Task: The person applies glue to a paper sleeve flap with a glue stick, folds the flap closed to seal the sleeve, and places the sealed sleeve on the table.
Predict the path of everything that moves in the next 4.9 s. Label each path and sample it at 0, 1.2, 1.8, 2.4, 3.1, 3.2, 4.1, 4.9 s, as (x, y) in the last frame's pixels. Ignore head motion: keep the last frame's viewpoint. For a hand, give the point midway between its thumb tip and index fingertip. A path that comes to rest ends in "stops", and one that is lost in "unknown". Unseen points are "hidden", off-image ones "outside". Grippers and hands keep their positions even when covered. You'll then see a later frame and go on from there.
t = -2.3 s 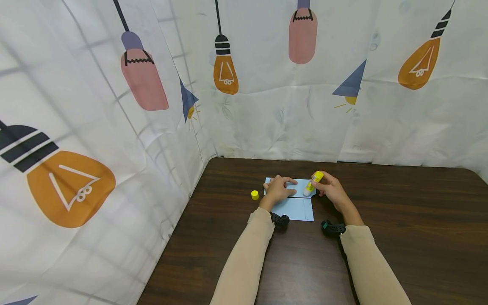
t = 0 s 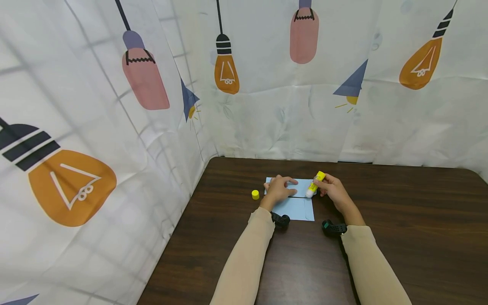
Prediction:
yellow glue stick: (316, 184) (327, 178) (332, 177) stops
left hand: (291, 188) (292, 188) (292, 188) (292, 189) (293, 191) (293, 191) (301, 186) (308, 186)
right hand: (309, 181) (323, 174) (328, 174) stops

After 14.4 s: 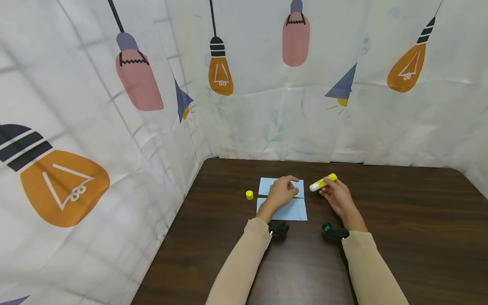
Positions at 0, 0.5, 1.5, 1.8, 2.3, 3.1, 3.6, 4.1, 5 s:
yellow glue stick: (323, 182) (322, 182) (318, 181) (313, 181) (306, 182) (298, 183) (294, 181) stops
left hand: (293, 186) (290, 190) (286, 189) (286, 185) (288, 184) (286, 183) (282, 181) stops
right hand: (320, 179) (319, 179) (315, 181) (311, 180) (304, 182) (300, 182) (299, 184) stops

